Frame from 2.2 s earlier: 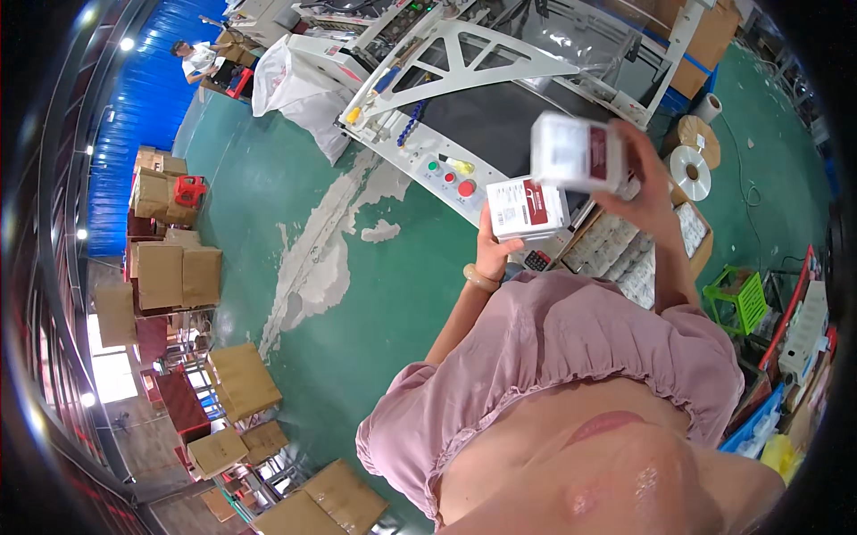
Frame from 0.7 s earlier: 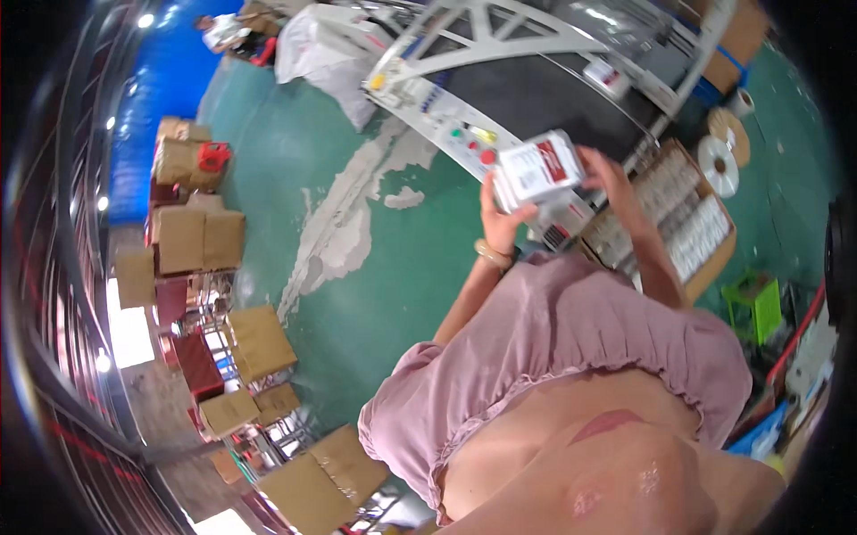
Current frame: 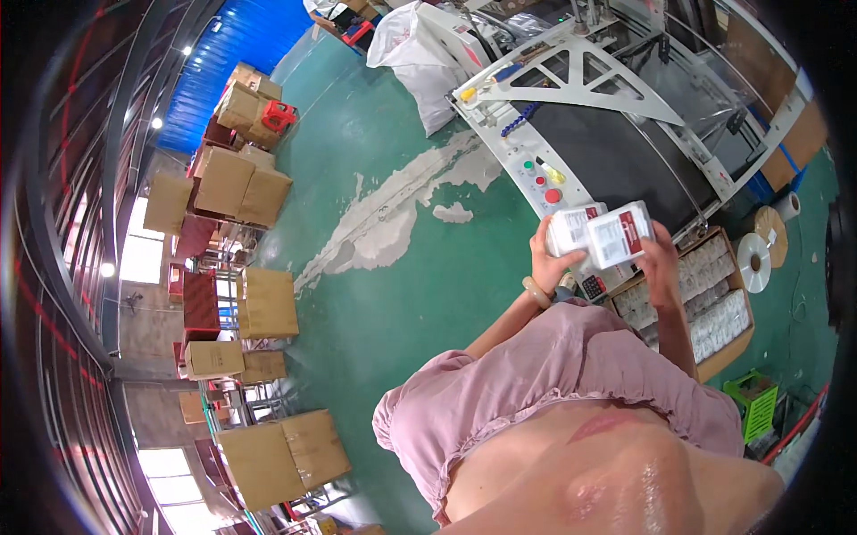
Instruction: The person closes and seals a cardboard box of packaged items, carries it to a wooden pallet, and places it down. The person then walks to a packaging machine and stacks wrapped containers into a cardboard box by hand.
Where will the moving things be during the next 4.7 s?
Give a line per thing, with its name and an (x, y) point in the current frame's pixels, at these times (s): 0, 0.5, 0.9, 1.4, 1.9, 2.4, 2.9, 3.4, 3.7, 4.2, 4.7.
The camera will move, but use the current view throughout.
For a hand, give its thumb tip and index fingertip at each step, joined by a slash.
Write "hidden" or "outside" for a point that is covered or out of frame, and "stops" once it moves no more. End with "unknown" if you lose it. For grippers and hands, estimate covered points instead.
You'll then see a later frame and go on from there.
stack of white plastic containers with red labels: (572, 230) (558, 225) (547, 224) (580, 229) (577, 206) (507, 139) (528, 227) (513, 221) (543, 222) (627, 252) (636, 225)
white plastic container with red label: (619, 235) (733, 220) (712, 206) (684, 157) (684, 157) hidden hidden hidden hidden hidden hidden
white plastic container with red label: hidden hidden hidden hidden (622, 243) (672, 240) (726, 221) (699, 195) (690, 170) (690, 170) hidden
left hand: (581, 257)/(552, 219) (576, 248)/(548, 210) (566, 247)/(539, 210) (581, 244)/(567, 208) (551, 208)/(568, 191) (470, 147)/(489, 125) (517, 217)/(540, 203) (505, 220)/(528, 209) (548, 226)/(548, 202) (610, 263)/(595, 216) (634, 234)/(633, 198)
right hand: (644, 242)/(641, 222) (735, 226)/(742, 243) (714, 213)/(719, 229) (640, 229)/(620, 223) (636, 251)/(629, 240) (686, 255)/(684, 247) (725, 237)/(729, 235) (706, 204)/(708, 213) (680, 194)/(684, 195) (650, 256)/(649, 247) (652, 255)/(673, 201)

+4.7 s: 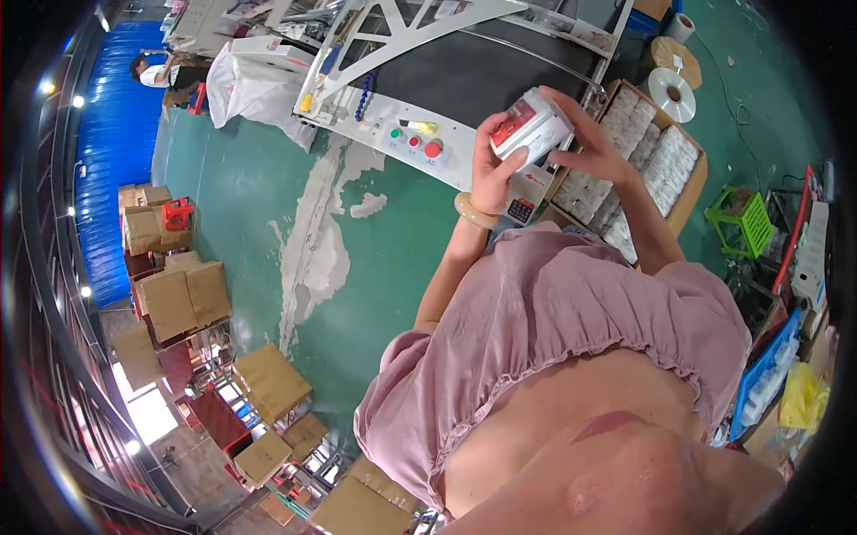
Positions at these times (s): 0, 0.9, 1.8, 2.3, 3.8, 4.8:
stack of white plastic containers with red labels: (530, 128) (588, 69) (443, 23) hidden hidden hidden
stack of white plastic containers with red labels: hidden hidden (587, 201) (597, 204) (460, 159) (305, 189)
left hand: (523, 153)/(504, 114) (521, 205)/(525, 197) (573, 210)/(571, 221) (574, 211)/(585, 222) (457, 208)/(434, 168) (314, 212)/(308, 165)
right hand: (555, 160)/(548, 94) (596, 69)/(602, 84) (598, 158)/(620, 170) (608, 165)/(632, 179) (593, 63)/(597, 35) (234, 168)/(252, 175)

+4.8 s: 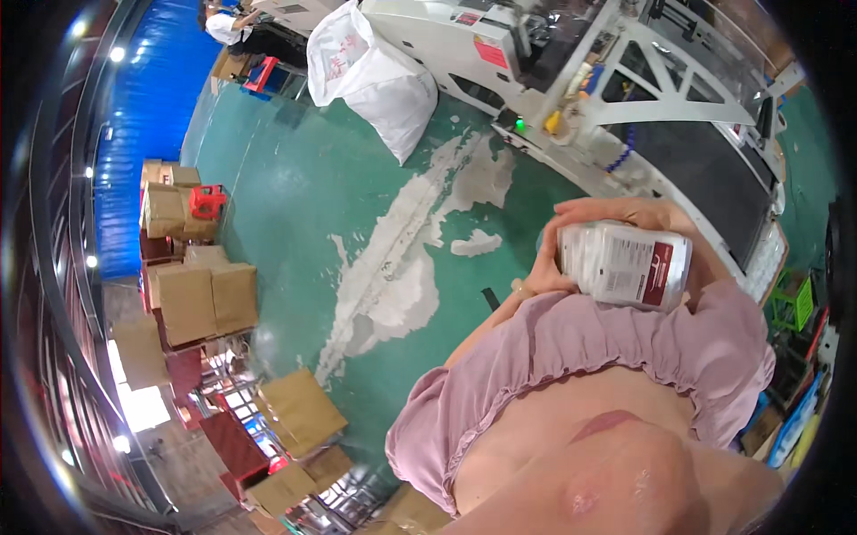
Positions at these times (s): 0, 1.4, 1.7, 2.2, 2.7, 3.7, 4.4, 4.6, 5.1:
stack of white plastic containers with red labels: (624, 265) (377, 16) (369, 13) (364, 14) (353, 29) (360, 30) (385, 254) (413, 309) (429, 290)
left hand: (584, 287)/(570, 216) outside outside outside outside outside (374, 210)/(406, 241) (410, 267)/(435, 296) (477, 103)/(482, 99)
right hand: (648, 226)/(574, 223) outside/(401, 4) outside outside/(386, 0) outside/(375, 13) outside/(375, 12) (410, 211)/(427, 183) (432, 265)/(441, 224) (465, 275)/(453, 221)

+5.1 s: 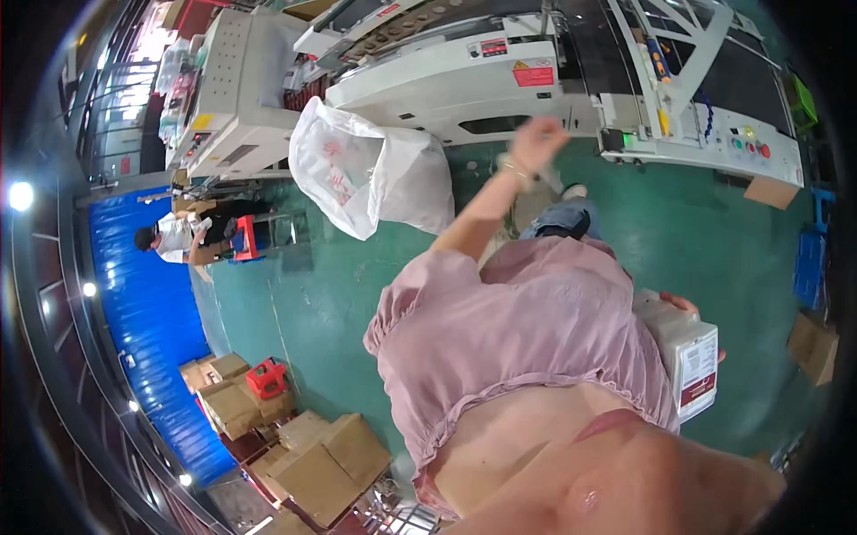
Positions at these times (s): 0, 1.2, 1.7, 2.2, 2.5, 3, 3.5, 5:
stack of white plastic containers with red labels: (683, 358) (552, 217) (556, 237) (548, 227) (542, 206) (513, 161) (520, 195) (781, 338)
left hand: (563, 136)/(558, 130) (418, 53)/(417, 45) (452, 49)/(436, 49) (470, 56)/(468, 48) (363, 108)/(346, 100) (300, 38)/(288, 37) outside (760, 311)/(785, 296)
right hand: (732, 330)/(672, 285) (626, 179)/(553, 155) (631, 206)/(562, 175) (618, 187)/(550, 169) (601, 160)/(535, 155) (558, 108)/(499, 125) (571, 161)/(513, 146) unknown

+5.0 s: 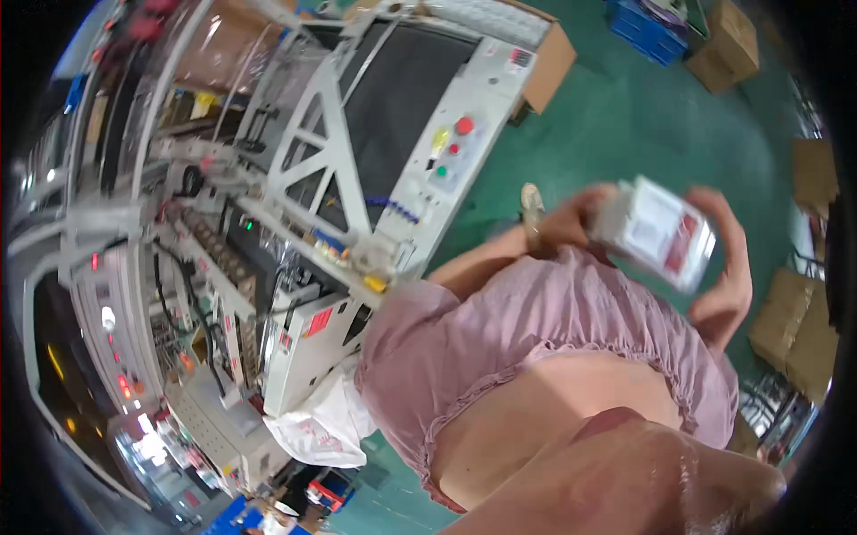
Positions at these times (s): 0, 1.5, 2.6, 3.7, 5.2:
stack of white plastic containers with red labels: (653, 233) (414, 61) (429, 59) (442, 79) (543, 56)
white plastic container with red label: hidden hidden hidden (391, 11) (358, 42)
left hand: (598, 257)/(617, 194) (452, 65)/(409, 81) (441, 62)/(422, 72) (457, 85)/(443, 93) (578, 72)/(526, 81)
right hand: (694, 306)/(699, 198) (418, 23)/(366, 27) (432, 33)/(427, 48) (400, 16)/(407, 15) (538, 41)/(525, 48)

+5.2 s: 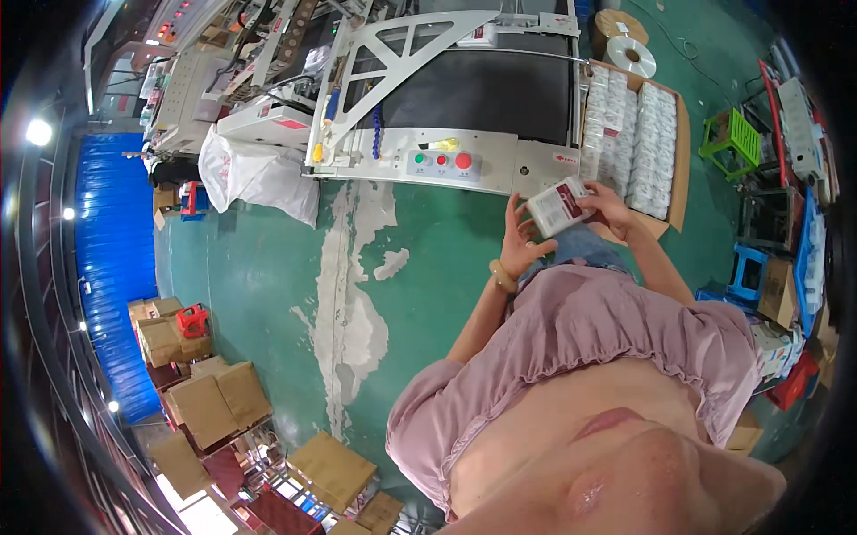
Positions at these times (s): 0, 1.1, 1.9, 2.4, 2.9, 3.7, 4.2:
stack of white plastic containers with red labels: (560, 206) (534, 53) (534, 53) hidden hidden hidden hidden
stack of white plastic containers with red labels: hidden (619, 78) (623, 107) (663, 52) (598, 100) (499, 198) (559, 127)
white plastic container with red label: hidden hidden hidden hidden outside (533, 33) (539, 2)
left hand: (552, 245)/(521, 196) (640, 193)/(630, 184) (609, 134)/(614, 141) (639, 110)/(609, 80) (617, 139)/(587, 108) (529, 219)/(505, 210) (569, 174)/(539, 154)
right hand: (579, 197)/(575, 186) (579, 55)/(584, 61) (616, 88)/(629, 81) (686, 65)/(688, 36) (658, 25)/outside (549, 52)/(538, 27) (615, 136)/(565, 65)

